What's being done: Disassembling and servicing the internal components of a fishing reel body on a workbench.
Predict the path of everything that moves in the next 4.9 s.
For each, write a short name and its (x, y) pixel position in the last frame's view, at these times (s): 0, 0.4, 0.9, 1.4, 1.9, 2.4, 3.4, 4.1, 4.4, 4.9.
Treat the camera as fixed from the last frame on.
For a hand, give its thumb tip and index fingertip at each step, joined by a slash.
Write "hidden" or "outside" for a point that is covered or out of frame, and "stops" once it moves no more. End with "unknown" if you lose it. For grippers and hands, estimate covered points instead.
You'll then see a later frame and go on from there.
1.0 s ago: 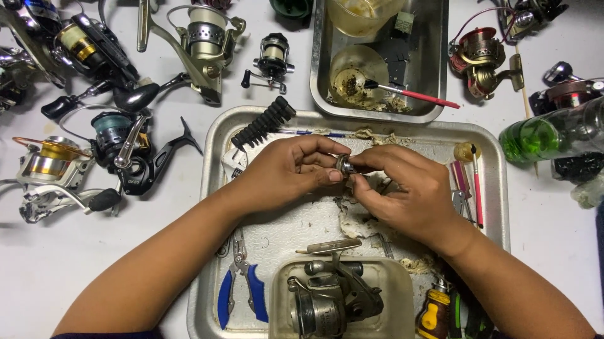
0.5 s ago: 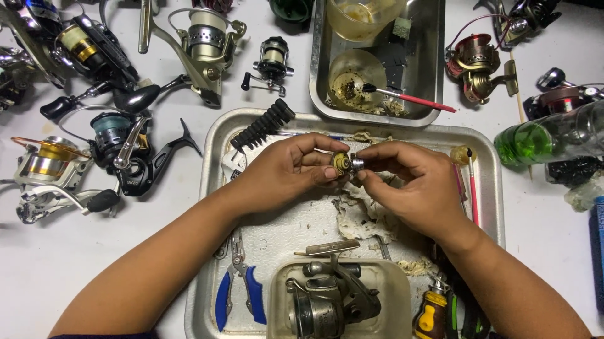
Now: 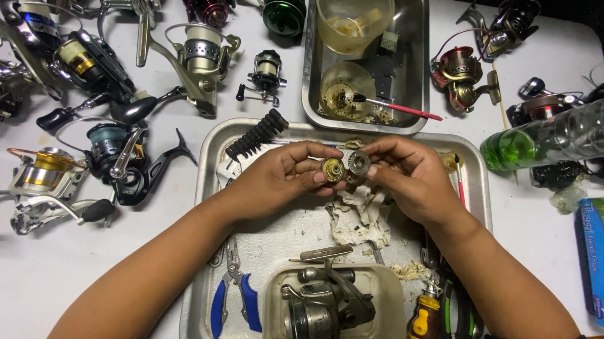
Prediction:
round brass-colored greasy reel part: (332, 169) (333, 169) (333, 170) (334, 170) (335, 173) (314, 156) (292, 184) (291, 186) (290, 188) (287, 193)
round silver toothed reel part: (359, 163) (361, 163) (365, 160) (366, 160) (364, 163) (353, 180) (357, 175) (355, 171) (351, 178) (336, 185)
left hand: (325, 178)/(341, 155) (324, 177)/(344, 152) (324, 175)/(344, 154) (325, 176)/(346, 154) (326, 180)/(346, 157) (307, 160)/(325, 141) (282, 191)/(299, 161) (279, 205)/(290, 171) (280, 206)/(292, 173) (283, 204)/(298, 177)
right hand: (363, 173)/(362, 152) (368, 173)/(365, 147) (373, 168)/(361, 149) (376, 166)/(363, 149) (377, 170)/(362, 153) (361, 186)/(353, 170) (371, 181)/(357, 161) (368, 177)/(353, 162) (365, 180)/(350, 168) (346, 190)/(335, 174)

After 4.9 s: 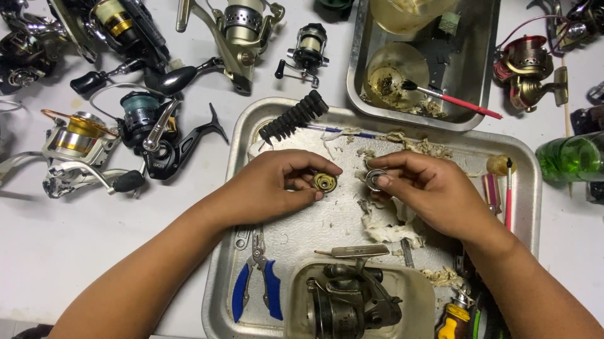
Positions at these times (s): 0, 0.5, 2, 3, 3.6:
round silver toothed reel part: (376, 179) (378, 177) (404, 162) (427, 151) (416, 142)
left hand: (320, 195)/(338, 167) (315, 195)/(332, 165) (324, 198)/(336, 162) (420, 170)/(430, 147) (407, 161)/(417, 125)
right hand: (387, 187)/(375, 167) (388, 200)/(377, 167) (399, 177)/(402, 142) (427, 163)/(435, 136) (424, 151)/(407, 152)

